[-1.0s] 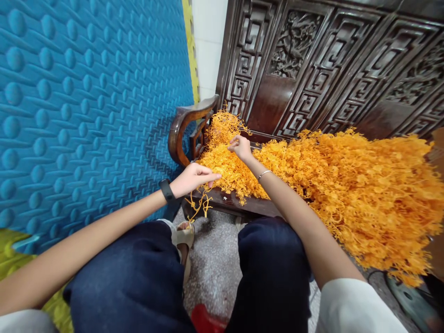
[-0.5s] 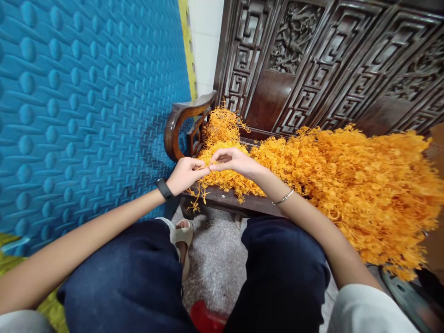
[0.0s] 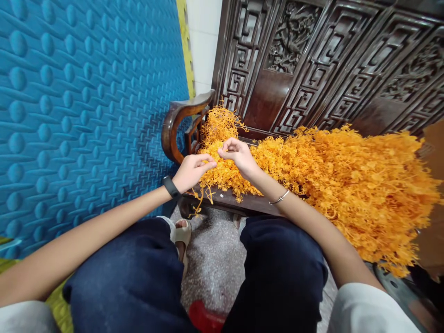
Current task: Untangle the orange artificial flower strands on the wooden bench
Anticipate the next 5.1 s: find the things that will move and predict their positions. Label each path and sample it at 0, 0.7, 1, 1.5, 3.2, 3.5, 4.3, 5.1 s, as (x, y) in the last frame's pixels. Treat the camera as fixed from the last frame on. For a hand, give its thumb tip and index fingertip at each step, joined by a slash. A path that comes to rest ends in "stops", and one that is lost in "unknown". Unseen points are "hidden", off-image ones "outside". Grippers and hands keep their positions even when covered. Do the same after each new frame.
orange branching plastic flower stem: (201, 196) (214, 187) (215, 190) (212, 189) (198, 194) (184, 187) (196, 189) (215, 155)
left hand: (218, 164)/(214, 168) (216, 157)/(214, 159) (213, 154)/(214, 160) (199, 152)/(203, 167) (209, 152)/(210, 165) (200, 169)/(203, 168) (193, 145)/(202, 156) (188, 124)/(189, 135)
right hand: (216, 152)/(226, 151) (217, 132)/(224, 134) (223, 134)/(232, 135) (217, 134)/(222, 137) unknown

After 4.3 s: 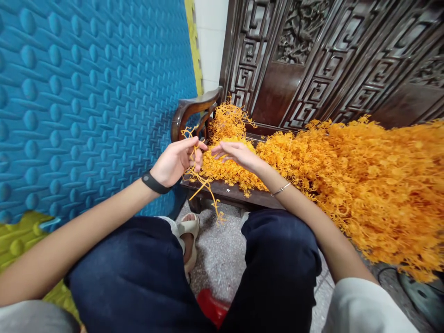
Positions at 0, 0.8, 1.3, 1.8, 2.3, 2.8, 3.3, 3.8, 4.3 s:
orange branching plastic flower stem: (201, 180) (219, 149) (245, 102) (244, 89) (238, 110) (230, 116) hidden hidden hidden
left hand: (199, 139)/(207, 149) (194, 119)/(195, 129) (237, 66)/(235, 64) (242, 67)/(237, 57) (227, 115)/(226, 109) (225, 121)/(224, 115) unknown
right hand: (220, 143)/(213, 153) (261, 137)/(263, 142) (274, 103)/(274, 110) (253, 94)/(254, 96) (231, 112)/(237, 101) (224, 121)/(228, 118) (234, 107)/(237, 94) (277, 142)/(280, 129) (306, 147)/(302, 149)

